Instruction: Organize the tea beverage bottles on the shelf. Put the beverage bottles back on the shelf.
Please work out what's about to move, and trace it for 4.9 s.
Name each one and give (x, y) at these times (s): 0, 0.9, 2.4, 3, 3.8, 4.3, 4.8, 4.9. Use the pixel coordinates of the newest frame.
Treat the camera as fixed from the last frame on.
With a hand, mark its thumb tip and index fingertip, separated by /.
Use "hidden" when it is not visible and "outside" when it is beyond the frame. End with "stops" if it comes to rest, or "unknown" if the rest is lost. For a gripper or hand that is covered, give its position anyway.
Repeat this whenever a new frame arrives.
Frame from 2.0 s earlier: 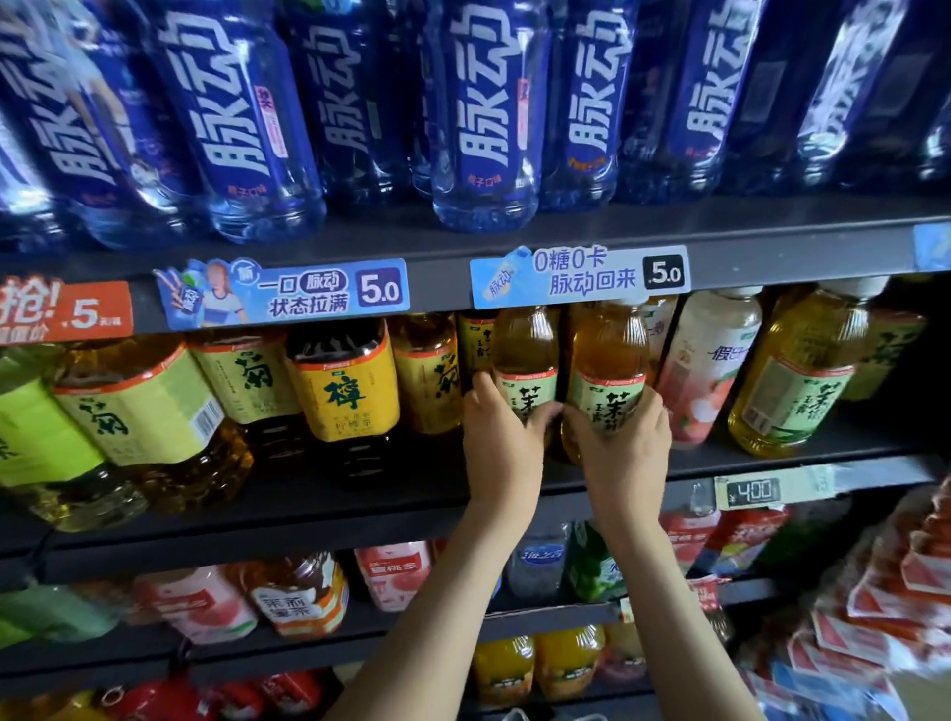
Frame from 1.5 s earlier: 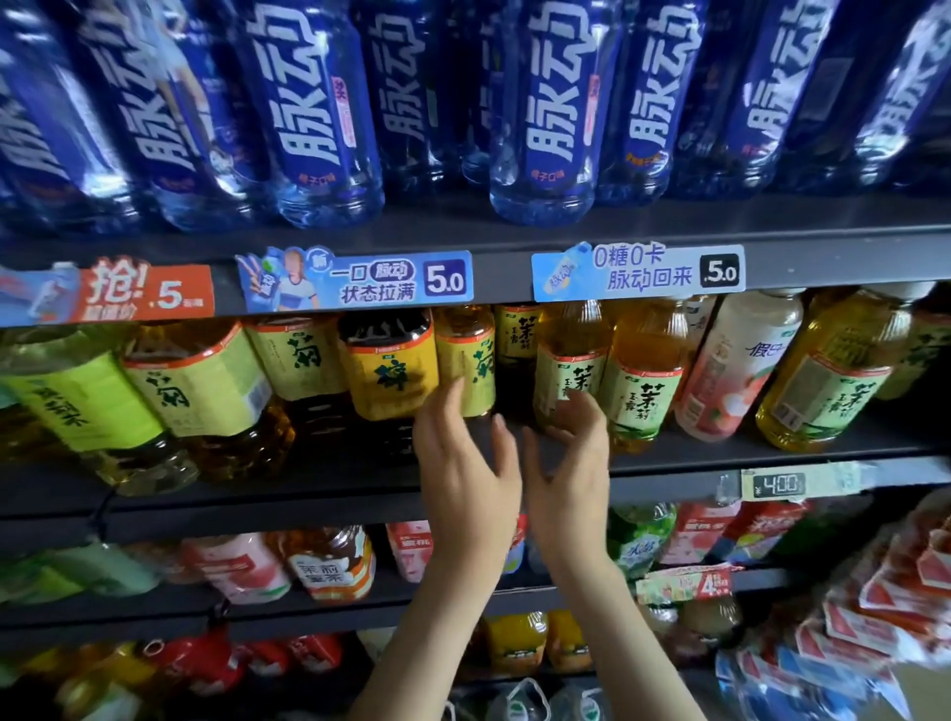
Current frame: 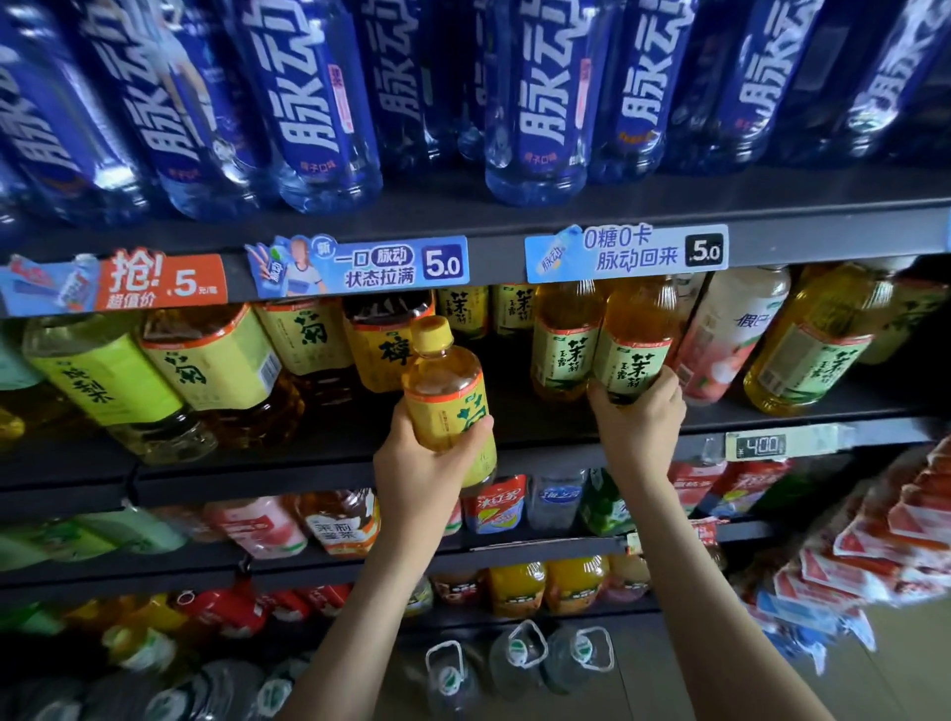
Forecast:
jasmine tea bottle with pale green label: (636, 345) (572, 344) (545, 329) stops
white-capped jasmine tea bottle with pale green label: (822, 342) (822, 342) (817, 391) (615, 384) (617, 372) (600, 354) stops
yellow-capped chrysanthemum tea bottle: (447, 406) (444, 419) (575, 420) (497, 409) (531, 402) (556, 406) (796, 403) (843, 407)
left hand: (481, 420)/(441, 401) (476, 433)/(437, 411) (647, 431)/(574, 418) (554, 421)/(483, 405) (581, 419)/(533, 397) (607, 426)/(542, 399) (855, 444)/(765, 404) (919, 444)/(823, 390)
right hand: (595, 389)/(648, 377) (542, 374)/(590, 371) (736, 429)/(801, 421) (602, 378)/(670, 355) (593, 405)/(626, 384) (570, 381)/(619, 359) (791, 493)/(783, 419) (816, 477)/(819, 432)

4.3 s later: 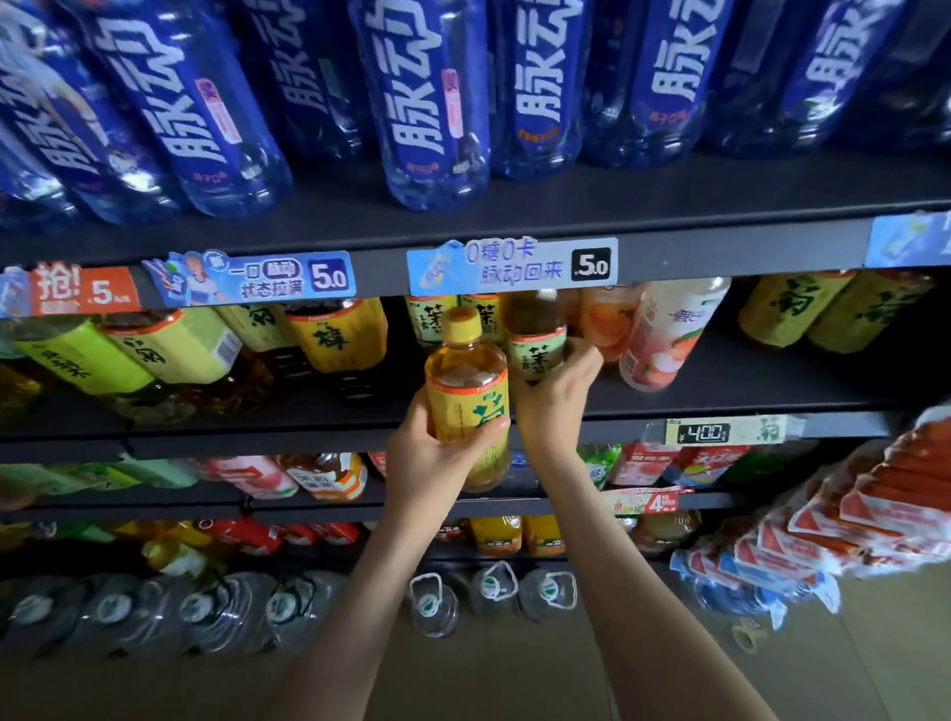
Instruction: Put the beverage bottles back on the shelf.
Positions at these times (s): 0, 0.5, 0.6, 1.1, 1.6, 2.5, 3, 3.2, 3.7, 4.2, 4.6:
yellow-capped chrysanthemum tea bottle: (468, 400) (706, 411) (762, 415) (784, 335) (792, 326) hidden hidden hidden hidden hidden hidden
left hand: (509, 424)/(468, 388) (744, 457)/(681, 404) (812, 460)/(744, 393) (734, 388)/(712, 361) (619, 389)/(604, 365) (123, 535)/(123, 505) outside outside outside outside outside
right hand: (509, 365)/(559, 345) (677, 496)/(700, 419) (720, 478)/(742, 432) (728, 365)/(792, 349) (661, 371)/(728, 337) (173, 524)/(214, 491) outside outside outside outside outside

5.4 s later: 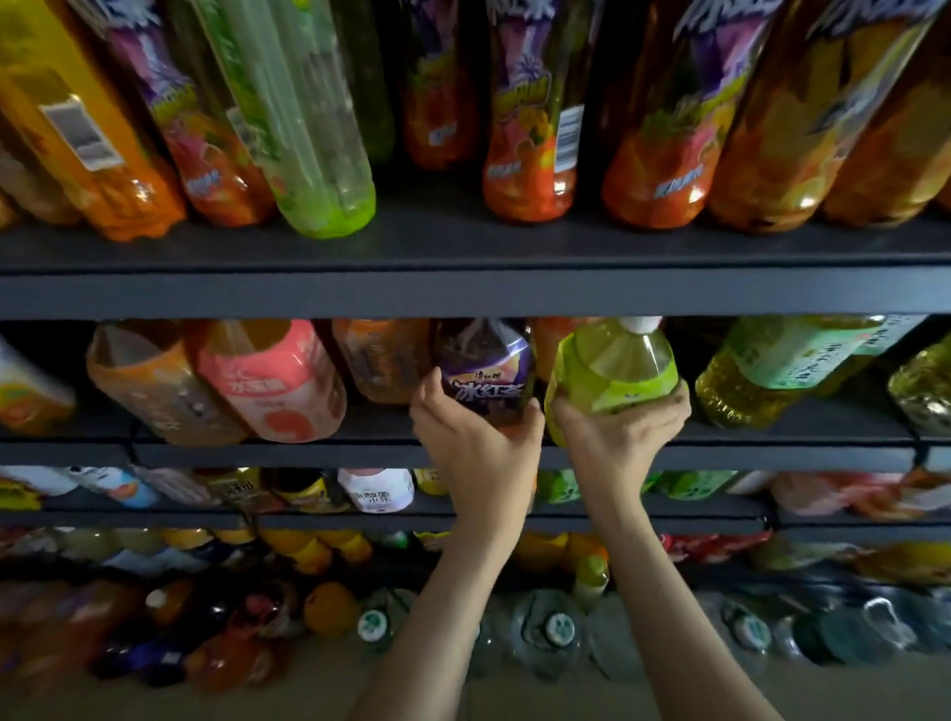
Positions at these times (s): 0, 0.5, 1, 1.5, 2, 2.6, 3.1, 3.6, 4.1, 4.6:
large purple-capped iced tea bottle: (484, 375) (479, 361) (475, 407) (429, 464) (429, 547) outside outside outside hidden hidden
large lime-green tea bottle: (612, 382) (646, 412) (683, 434) (618, 452) (540, 553) outside outside outside hidden hidden
left hand: (533, 402)/(439, 370) (546, 375)/(425, 361) (537, 424)/(430, 400) (490, 473)/(390, 447) (478, 573)/(380, 532) outside/(536, 702) outside outside (582, 560)/(580, 551) (339, 504)/(316, 485)
right hand: (552, 396)/(667, 376) (584, 429)/(702, 403) (640, 442)/(723, 415) (579, 461)/(618, 424) (498, 576)/(579, 523) outside outside outside (595, 570)/(611, 561) (427, 502)/(444, 480)

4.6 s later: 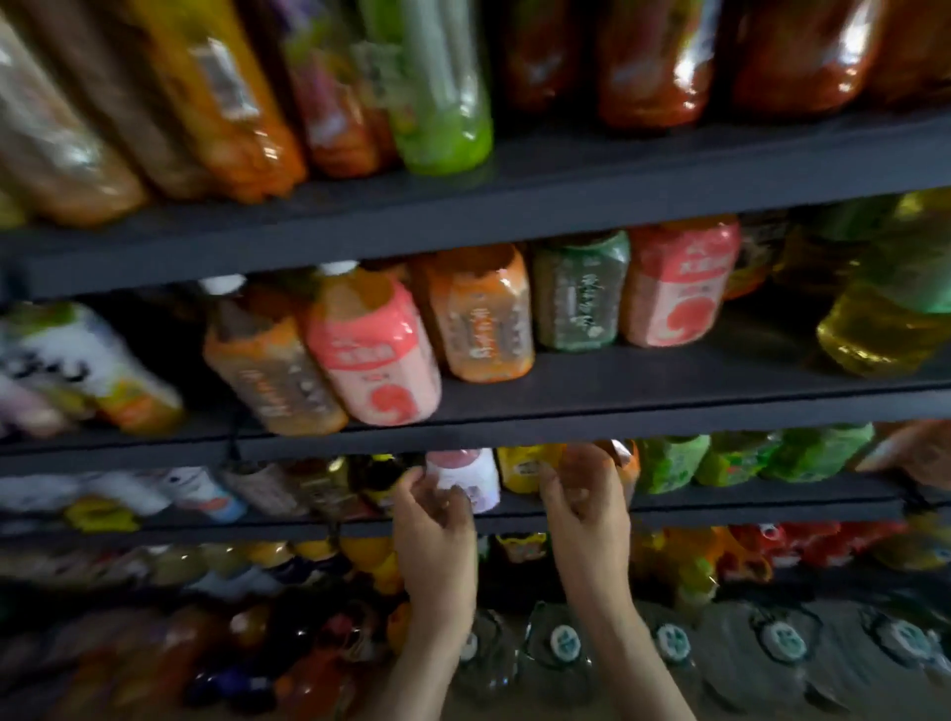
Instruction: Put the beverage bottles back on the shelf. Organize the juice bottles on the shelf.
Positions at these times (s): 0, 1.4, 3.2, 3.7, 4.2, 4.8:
large orange-labelled honey tea bottle: (272, 364) (236, 432) (505, 357) (450, 372) (376, 352) (372, 352)
large pink peach juice bottle: (373, 349) (373, 349) (369, 340) (289, 374) (198, 412) (596, 379)
left hand: (452, 480)/(426, 463) (270, 446)/(203, 423) (442, 348)/(316, 325) unknown
right hand: (547, 470)/(562, 447) (154, 474)/(279, 381) (476, 394)/(534, 321) (420, 412)/(488, 343) (375, 373)/(424, 323) (557, 430)/(631, 352)

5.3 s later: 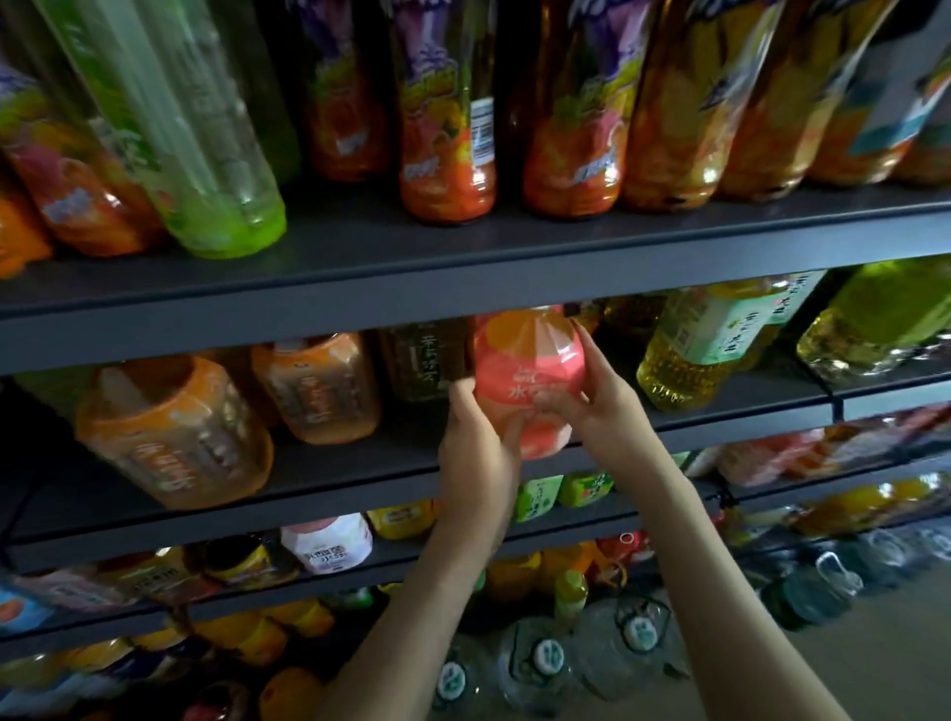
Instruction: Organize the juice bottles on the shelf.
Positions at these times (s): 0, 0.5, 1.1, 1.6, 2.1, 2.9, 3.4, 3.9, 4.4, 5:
large lime-green tea bottle: hidden outside outside outside outside (600, 695) outside outside outside outside
left hand: (530, 400)/(481, 372) (518, 496)/(479, 455) outside outside outside (626, 704)/(593, 668) outside outside outside outside
right hand: (537, 389)/(572, 314) (592, 477)/(623, 439) outside outside outside outside/(641, 644) outside/(485, 689) outside/(252, 690) outside (14, 494)/(84, 441)

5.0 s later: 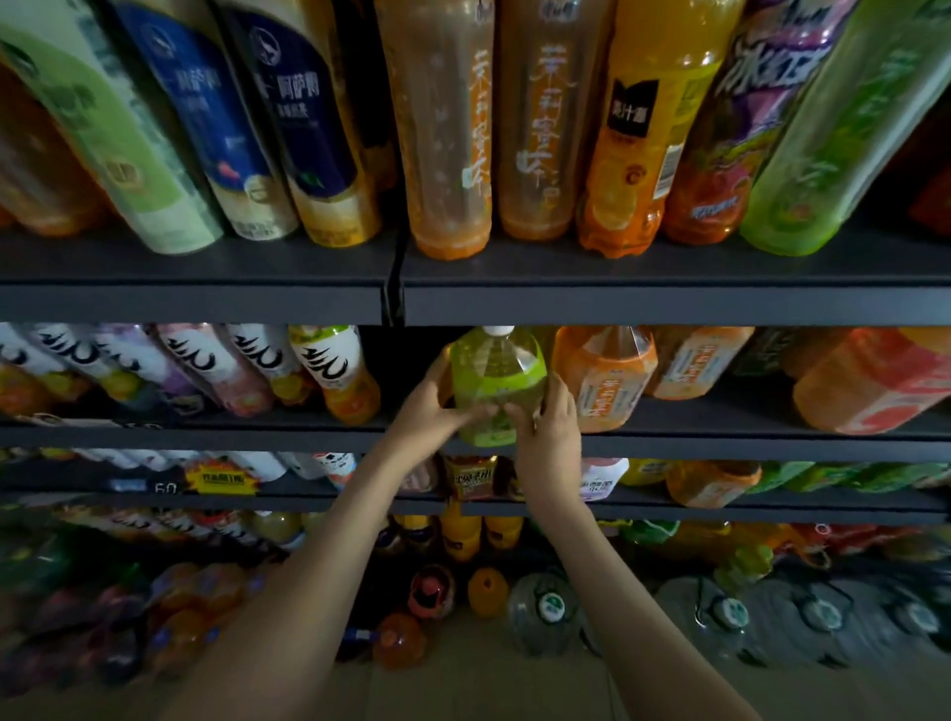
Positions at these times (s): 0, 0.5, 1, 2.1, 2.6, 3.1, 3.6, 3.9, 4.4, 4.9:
large purple-capped iced tea bottle: outside outside outside outside outside outside (852, 720) outside outside outside
large lime-green tea bottle: (498, 384) (515, 377) (516, 376) (629, 417) hidden hidden hidden hidden hidden hidden
large orange-labelled honey tea bottle: (603, 376) (611, 372) (610, 375) (503, 383) stops
left hand: (509, 403)/(471, 347) (510, 382)/(468, 334) (533, 406)/(466, 386) (886, 435)/(828, 404) (811, 678)/(804, 659) (689, 710)/(690, 696) (815, 671)/(819, 668) (892, 549)/(891, 541) outside (947, 404)/outside
right hand: (515, 400)/(544, 370) (560, 391)/(664, 360) (598, 414)/(689, 381) (901, 449)/(933, 434) (850, 718)/outside (708, 713)/outside (826, 703)/outside (911, 577)/outside outside outside

